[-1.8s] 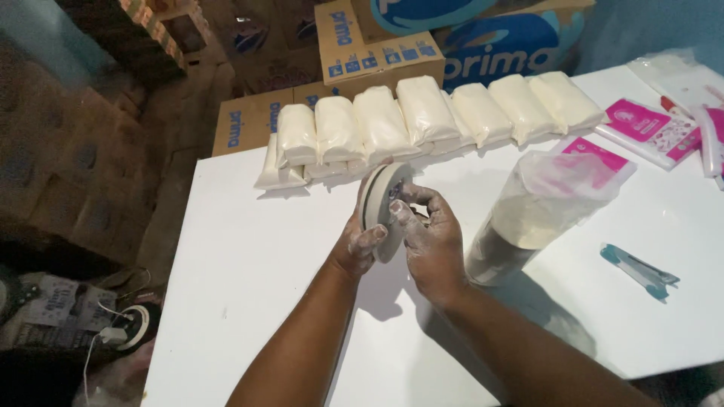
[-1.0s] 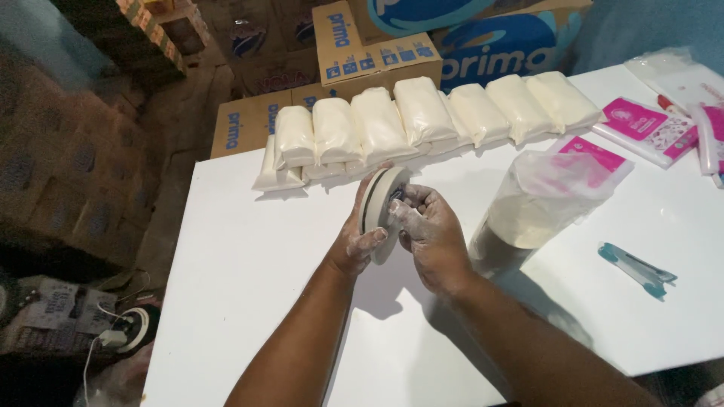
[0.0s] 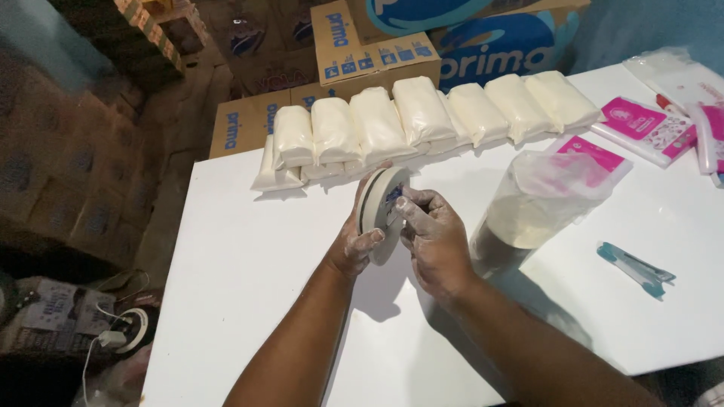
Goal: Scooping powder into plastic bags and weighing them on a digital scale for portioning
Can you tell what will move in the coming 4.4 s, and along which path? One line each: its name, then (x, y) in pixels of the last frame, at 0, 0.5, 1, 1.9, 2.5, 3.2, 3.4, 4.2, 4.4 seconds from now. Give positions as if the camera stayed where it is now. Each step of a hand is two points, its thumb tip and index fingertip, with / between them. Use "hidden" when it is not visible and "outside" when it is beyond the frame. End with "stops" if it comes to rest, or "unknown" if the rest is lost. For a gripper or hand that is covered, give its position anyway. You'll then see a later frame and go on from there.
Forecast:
round gray digital scale: (381, 210) (384, 211) (378, 224) (369, 240) (364, 226) (371, 192) (372, 193) (338, 213) (354, 220)
left hand: (390, 238)/(388, 164) (409, 254)/(398, 169) (373, 220)/(384, 195) (370, 224)/(377, 206) (348, 189)/(376, 199) (359, 181)/(349, 170) (359, 184)/(350, 170) (334, 195)/(340, 215) (346, 196)/(355, 214)
right hand: (397, 200)/(402, 195) (403, 196)/(407, 202) (390, 206)/(394, 206) (381, 223)/(386, 205) (394, 204)/(381, 190) (403, 205)/(391, 192) (402, 202)/(391, 192) (405, 200)/(409, 188) (402, 204)/(406, 201)

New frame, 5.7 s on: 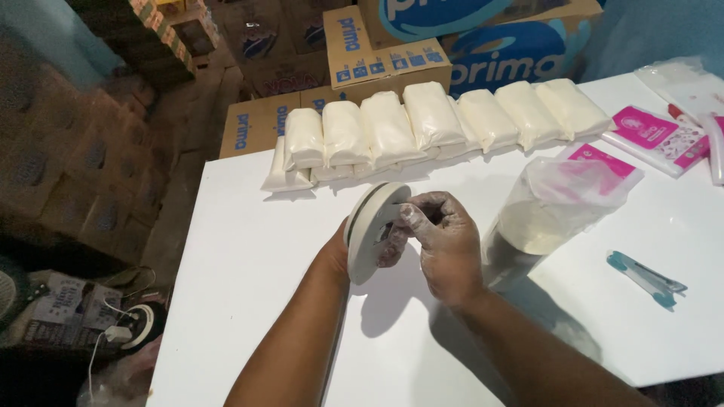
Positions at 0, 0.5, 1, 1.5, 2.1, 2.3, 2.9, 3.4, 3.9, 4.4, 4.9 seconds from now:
round gray digital scale: (373, 231) (370, 231) (392, 222) (387, 239) (388, 261) stops
left hand: (347, 244)/(365, 252) (378, 195)/(400, 206) (379, 190)/(400, 200) (366, 215)/(368, 212) (375, 230)/(364, 233) (369, 220)/(364, 231) (362, 218)/(353, 230) stops
right hand: (407, 207)/(410, 204) (405, 209)/(408, 205) (412, 204)/(405, 205) (416, 212)/(416, 198) (387, 228)/(408, 206) (383, 233)/(386, 209) (445, 351)/(421, 305) (436, 356)/(405, 297) (439, 348)/(409, 295) stops

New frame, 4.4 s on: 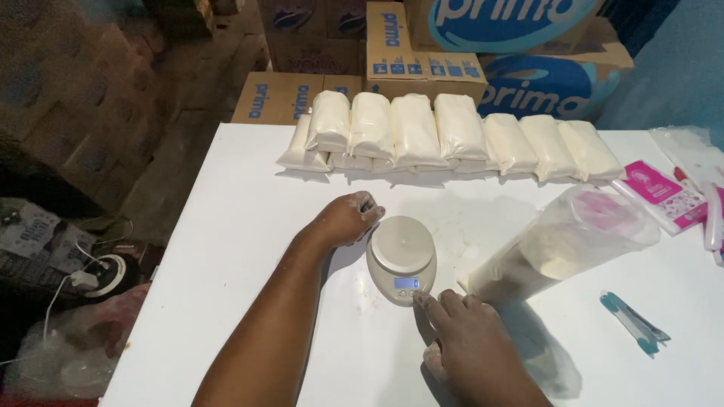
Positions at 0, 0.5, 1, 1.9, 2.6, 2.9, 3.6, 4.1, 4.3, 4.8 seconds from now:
open clear bag of powder: (557, 249) (557, 249) (557, 249) (557, 249) (553, 249) (543, 242) (444, 188) (424, 186) (425, 187) (427, 180)
left hand: (381, 210)/(371, 221) (382, 210)/(372, 221) (386, 211)/(375, 222) (399, 201)/(389, 210) (553, 232)/(555, 222) (514, 184)/(520, 197) (393, 124)/(396, 132) (385, 130)/(380, 136) (397, 137)/(396, 138) (402, 164)/(430, 92)
right hand: (438, 351)/(419, 294) (438, 353)/(418, 295) (425, 344)/(414, 294) (501, 362)/(496, 341) (628, 252)/(616, 235) (615, 207)/(631, 211) (516, 98)/(531, 131) (489, 110)/(502, 137) (486, 109)/(496, 132) (523, 151)/(500, 101)

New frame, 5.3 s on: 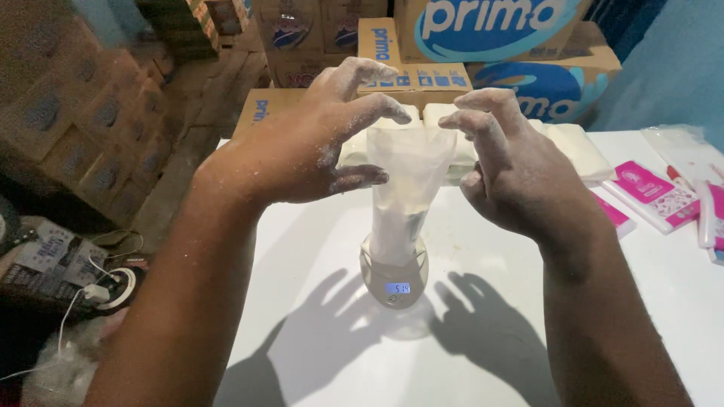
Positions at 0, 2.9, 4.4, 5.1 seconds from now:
powder-coated scoop: hidden outside (420, 144) (436, 154)
left hand: (383, 185)/(400, 122) (351, 255)/(354, 254) (385, 239)/(373, 196) (392, 243)/(370, 195)
right hand: (484, 171)/(454, 122) outside (431, 129)/(439, 113) (483, 114)/(492, 114)

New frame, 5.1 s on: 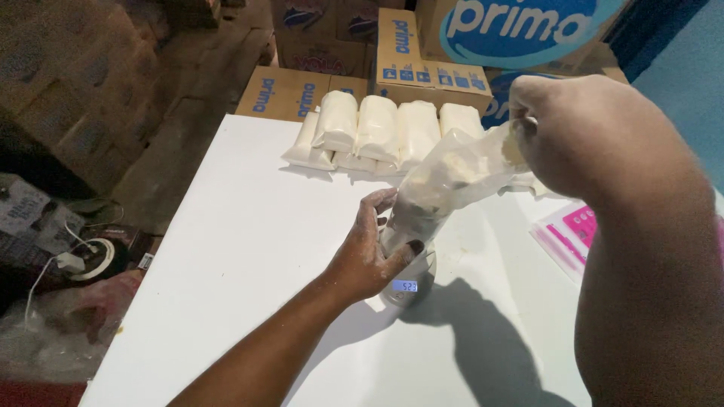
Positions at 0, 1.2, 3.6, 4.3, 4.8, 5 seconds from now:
open clear bag of powder: (430, 194) (432, 197) (442, 200) (442, 200) (441, 197) (480, 185)
powder-coated scoop: (472, 162) (468, 168) outside hidden hidden hidden
left hand: (416, 247)/(394, 195) (407, 251)/(395, 196) (406, 245)/(388, 189) (451, 227)/(438, 139) (414, 136)/(397, 143) (463, 120)/(446, 127)
right hand: (528, 128)/(535, 129) (538, 149)/(508, 130) outside (579, 245)/(573, 195) (537, 157)/(509, 153) (582, 148)/(567, 144)

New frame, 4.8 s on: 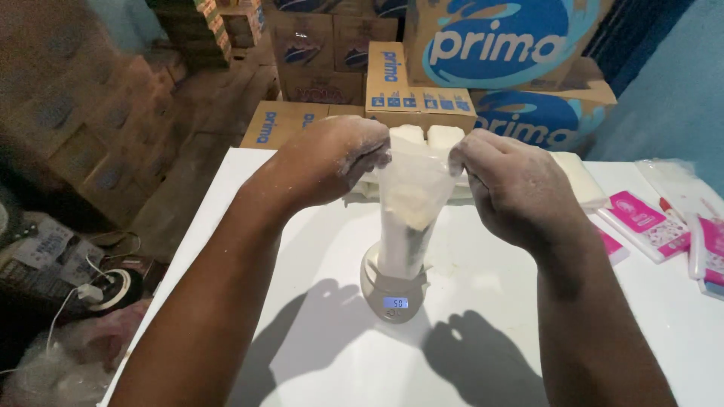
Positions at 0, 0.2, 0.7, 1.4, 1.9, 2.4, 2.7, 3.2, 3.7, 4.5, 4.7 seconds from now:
open clear bag of powder: (411, 211) (443, 198) (486, 266) (508, 271) (496, 284) (502, 268) (512, 282) (503, 292) (502, 287) (505, 284) (504, 279)
left hand: (378, 158)/(363, 165) (416, 142)/(400, 150) (466, 220)/(460, 229) (468, 225)/(468, 234) (460, 233)/(454, 245) (470, 238)/(465, 246) (483, 248)/(481, 219) (480, 268)/(475, 273) (475, 264)/(474, 271) (479, 258)/(479, 261) (501, 275)/(489, 258)
right hand: (486, 171)/(461, 169) (524, 160)/(511, 158) (576, 260)/(563, 249) (600, 272)/(585, 254) (569, 266)/(567, 260) (578, 266)/(568, 258) (587, 270)/(590, 247) (519, 281)/(520, 263) (540, 278)/(537, 254) (554, 268)/(556, 276) (509, 281)/(517, 257)

